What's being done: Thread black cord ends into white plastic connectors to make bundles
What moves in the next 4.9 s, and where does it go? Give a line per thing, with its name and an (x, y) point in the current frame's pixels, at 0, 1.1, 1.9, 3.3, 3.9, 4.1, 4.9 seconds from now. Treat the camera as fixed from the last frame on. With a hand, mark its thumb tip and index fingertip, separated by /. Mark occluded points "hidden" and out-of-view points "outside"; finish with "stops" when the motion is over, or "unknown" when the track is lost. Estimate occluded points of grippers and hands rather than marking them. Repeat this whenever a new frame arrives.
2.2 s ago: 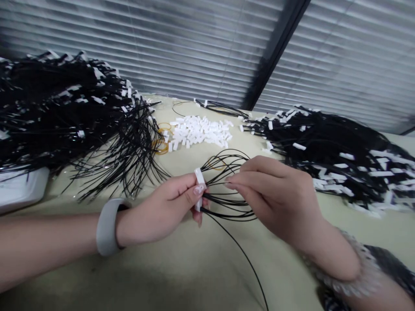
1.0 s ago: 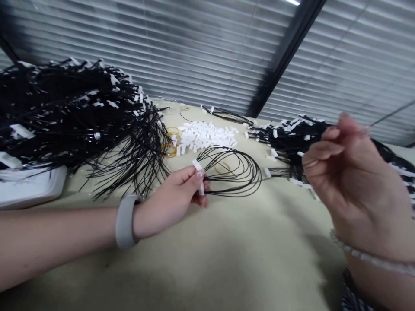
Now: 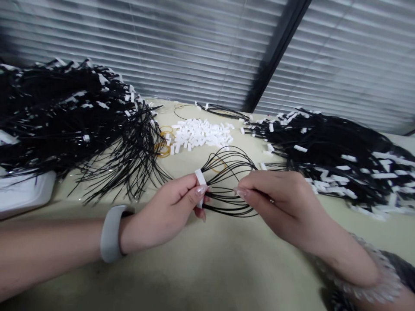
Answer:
black cord bundle with white connectors: (230, 181) (230, 192) (228, 196) (230, 194) (231, 195) stops
left hand: (207, 185)/(209, 200) (209, 197)/(206, 215) (210, 193)/(210, 210) (211, 193)/(212, 209) (212, 193)/(212, 210) (213, 194)/(213, 210) (210, 194)/(206, 212)
right hand: (243, 192)/(246, 203) (230, 195)/(232, 208) (224, 196)/(229, 211) (233, 195)/(231, 205) (231, 198)/(242, 215) (227, 197)/(238, 216) (224, 197)/(229, 212)

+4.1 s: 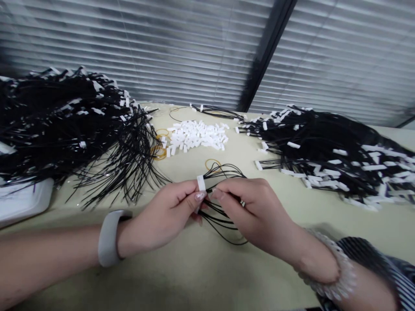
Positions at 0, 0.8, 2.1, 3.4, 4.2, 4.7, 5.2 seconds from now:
black cord bundle with white connectors: (224, 195) (224, 196) (233, 186) (246, 233) (240, 232) stops
left hand: (207, 193)/(208, 209) (205, 193)/(201, 211) (202, 202)/(195, 220) (205, 197)/(208, 178) (203, 192)/(206, 193) stops
right hand: (220, 195)/(231, 213) (217, 196)/(223, 209) (223, 212)/(219, 221) (217, 198)/(215, 209) (211, 198)/(210, 207) (214, 199)/(211, 208) (212, 198)/(215, 207)

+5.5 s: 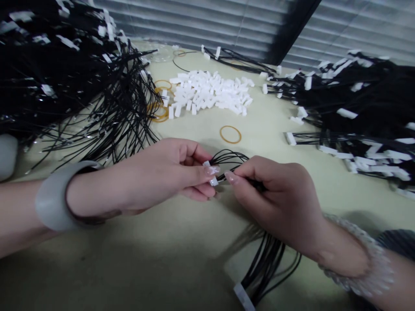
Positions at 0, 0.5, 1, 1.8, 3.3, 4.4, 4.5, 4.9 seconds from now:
black cord bundle with white connectors: (272, 237) (269, 241) (260, 172) (264, 172) (267, 163) (269, 161) (270, 158) (275, 173)
left hand: (222, 175)/(223, 173) (220, 170)/(219, 169) (215, 168)/(210, 165) (217, 175)/(214, 171) (223, 179)/(220, 177) (220, 175)/(215, 173) (220, 174)/(213, 173) (223, 177)/(215, 174)
right hand: (233, 180)/(235, 192) (228, 178)/(230, 194) (229, 197)/(224, 203) (227, 203)/(223, 208) (227, 190)/(237, 203) (229, 187)/(235, 200) (232, 186)/(238, 194) (236, 178)/(243, 195)

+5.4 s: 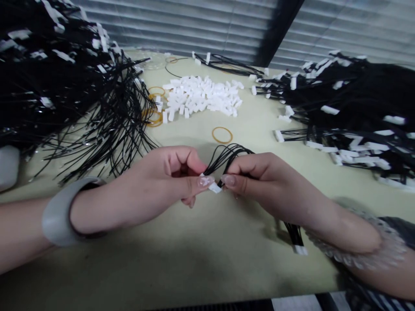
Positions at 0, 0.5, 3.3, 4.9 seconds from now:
black cord bundle with white connectors: (258, 168) (278, 180) hidden outside
left hand: (212, 182)/(205, 182) (210, 172)/(202, 170) (102, 153)/(168, 159) (179, 206)/(199, 198)
right hand: (221, 179)/(234, 195) (256, 161)/(251, 163) unknown

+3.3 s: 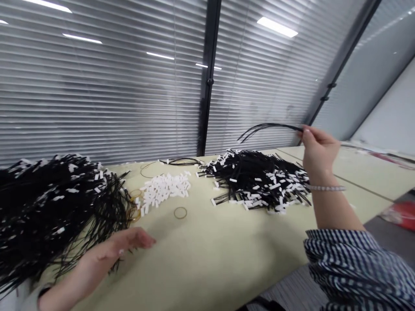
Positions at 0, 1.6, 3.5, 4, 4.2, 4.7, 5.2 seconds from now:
black cord bundle with white connectors: (280, 126) (254, 160) hidden hidden hidden hidden hidden
black cord bundle with one white connector: hidden hidden (29, 133) (174, 170) (193, 178) (186, 198) (192, 211)
left hand: (124, 248)/(150, 241) (158, 271)/(169, 260) outside/(15, 84) (169, 120)/(175, 122) (171, 134)/(176, 139) (162, 171)/(180, 173) (163, 208)/(174, 208)
right hand: (304, 132)/(300, 128) (246, 168)/(246, 160) unknown

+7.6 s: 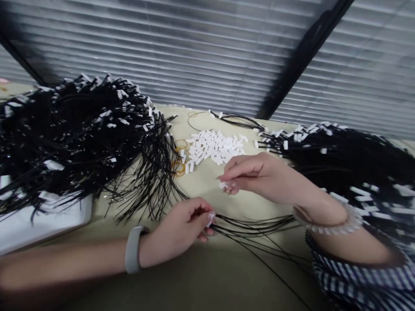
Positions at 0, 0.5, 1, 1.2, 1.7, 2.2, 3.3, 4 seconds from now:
black cord bundle with one white connector: (252, 228) (257, 230) (236, 202) (244, 211) (241, 210) (239, 211) (236, 203) (235, 195)
small white plastic connector: (224, 185) (268, 175) hidden (224, 204) (208, 194) (205, 199) (201, 209) (201, 202)
left hand: (216, 216)/(214, 220) (215, 212)/(211, 218) (201, 193)/(199, 196) (207, 202)/(205, 201) (211, 209)/(209, 213) (210, 210)/(206, 215) (207, 211)/(210, 210) (208, 207)/(204, 213)

